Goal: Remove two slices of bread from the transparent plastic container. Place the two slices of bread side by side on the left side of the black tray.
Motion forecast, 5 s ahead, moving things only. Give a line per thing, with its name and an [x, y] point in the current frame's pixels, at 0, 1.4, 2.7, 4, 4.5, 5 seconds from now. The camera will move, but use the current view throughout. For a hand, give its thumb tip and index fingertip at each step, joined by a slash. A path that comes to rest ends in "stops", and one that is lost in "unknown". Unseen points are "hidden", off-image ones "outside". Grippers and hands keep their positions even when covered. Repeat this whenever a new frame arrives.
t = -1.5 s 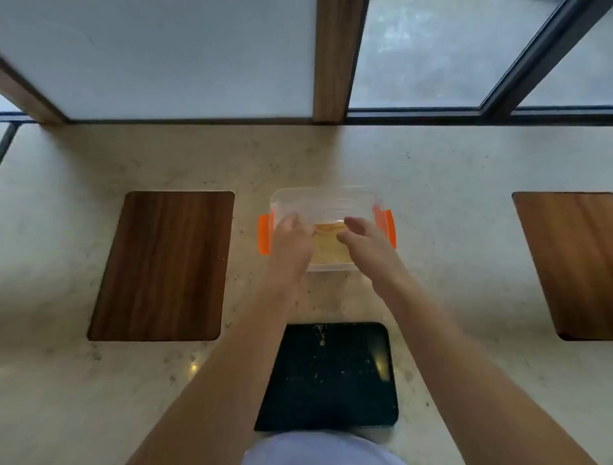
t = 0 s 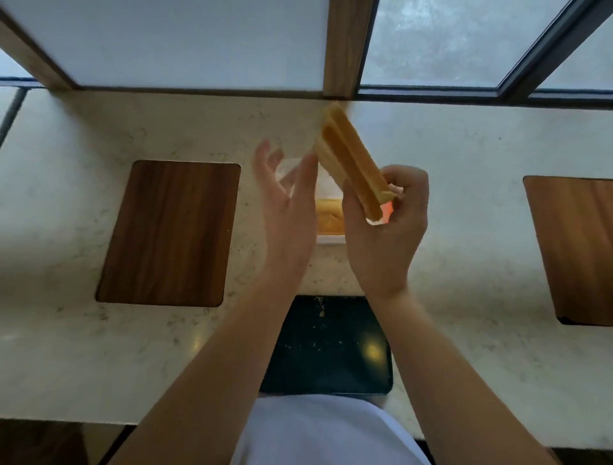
pale bread slice: [345, 173] [313, 334] [275, 326] [279, 317] stops
pale bread slice: [362, 155] [272, 338] [237, 339] [255, 336] [267, 344] [289, 366]
left hand: [315, 155]/[276, 137] [290, 308]/[293, 312] [248, 313]/[239, 312] [255, 309]/[263, 312] [270, 321]/[270, 320] [262, 363]/[268, 362]
right hand: [350, 179]/[375, 178] [305, 318]/[304, 311] [285, 355]/[287, 309] [258, 395]/[261, 332] [276, 381]/[280, 344] [304, 374]/[311, 360]

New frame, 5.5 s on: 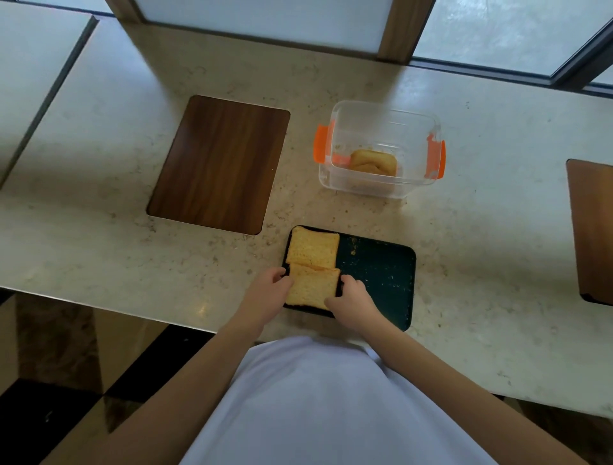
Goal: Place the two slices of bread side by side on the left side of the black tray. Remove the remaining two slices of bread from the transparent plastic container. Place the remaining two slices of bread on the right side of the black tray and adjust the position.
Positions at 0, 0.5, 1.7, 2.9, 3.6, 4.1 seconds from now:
brown bread heel slice: [373, 165] [373, 165] [373, 165] [382, 168] [412, 111] [357, 278]
pale bread slice: hidden hidden hidden hidden [436, 98] [372, 248]
left hand: [291, 276]/[286, 267] [295, 274]/[287, 264] [301, 263]/[303, 261] [381, 146]/[378, 150] [416, 93]/[406, 89] [350, 247]/[349, 255]
right hand: [331, 300]/[336, 284] [321, 301]/[321, 295] [331, 277]/[339, 260] [383, 156]/[402, 150] [417, 109]/[427, 110] [371, 267]/[379, 266]

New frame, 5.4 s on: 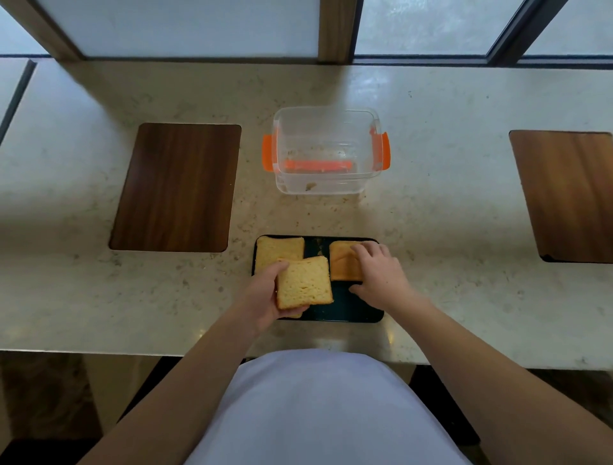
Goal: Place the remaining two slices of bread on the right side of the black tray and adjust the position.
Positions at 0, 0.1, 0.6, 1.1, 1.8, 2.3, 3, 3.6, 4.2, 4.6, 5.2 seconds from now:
pale bread slice: [305, 282] [304, 282] [310, 277] [337, 291] [359, 301] [358, 300] [358, 300] [354, 297] stops
left hand: [288, 265]/[296, 268] [289, 265]/[295, 268] [298, 268]/[301, 263] [329, 283]/[312, 275] [344, 286]/[329, 282] [341, 290]/[333, 286] [332, 318]/[335, 300] [327, 332]/[346, 300] [269, 269]/[275, 269] [254, 279]/[260, 273] [270, 274]/[269, 270]
right hand: [350, 288]/[354, 246] [353, 287]/[351, 245] [359, 273]/[359, 242] [361, 292]/[358, 286] [380, 304]/[380, 295] [378, 305]/[380, 293] [384, 332]/[380, 320] [382, 342]/[378, 309] [333, 274]/[328, 274] [300, 265]/[305, 262] [302, 264]/[310, 261]

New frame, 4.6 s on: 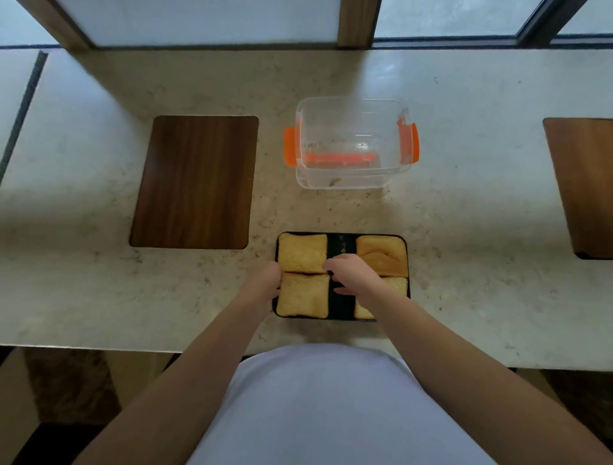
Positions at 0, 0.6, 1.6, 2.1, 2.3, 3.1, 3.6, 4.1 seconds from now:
left hand: [278, 278]/[284, 272] [294, 273]/[293, 269] [294, 274]/[296, 264] [294, 273]/[293, 262] [294, 272]/[293, 262] [363, 270]/[354, 255] stops
right hand: [324, 263]/[328, 260] [327, 263]/[333, 259] [328, 273]/[338, 263] [329, 271]/[338, 260] [329, 270]/[337, 260] [413, 259]/[399, 279] [406, 257]/[403, 267] [397, 257]/[395, 269]

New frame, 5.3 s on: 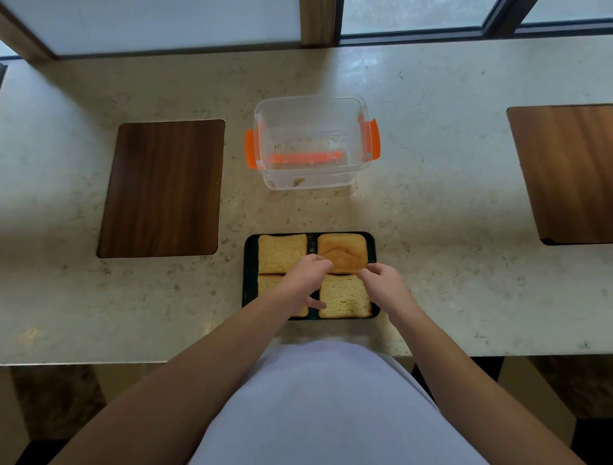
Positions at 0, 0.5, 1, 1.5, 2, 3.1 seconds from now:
left hand: [329, 265]/[327, 260] [275, 270]/[270, 251] [266, 270]/[265, 267] [267, 265]/[265, 265] [310, 268]/[304, 250] [328, 272]/[320, 266]
right hand: [359, 269]/[365, 260] [351, 274]/[359, 255] [293, 274]/[305, 268] [292, 273]/[302, 269] [352, 270]/[364, 253] [356, 273]/[365, 262]

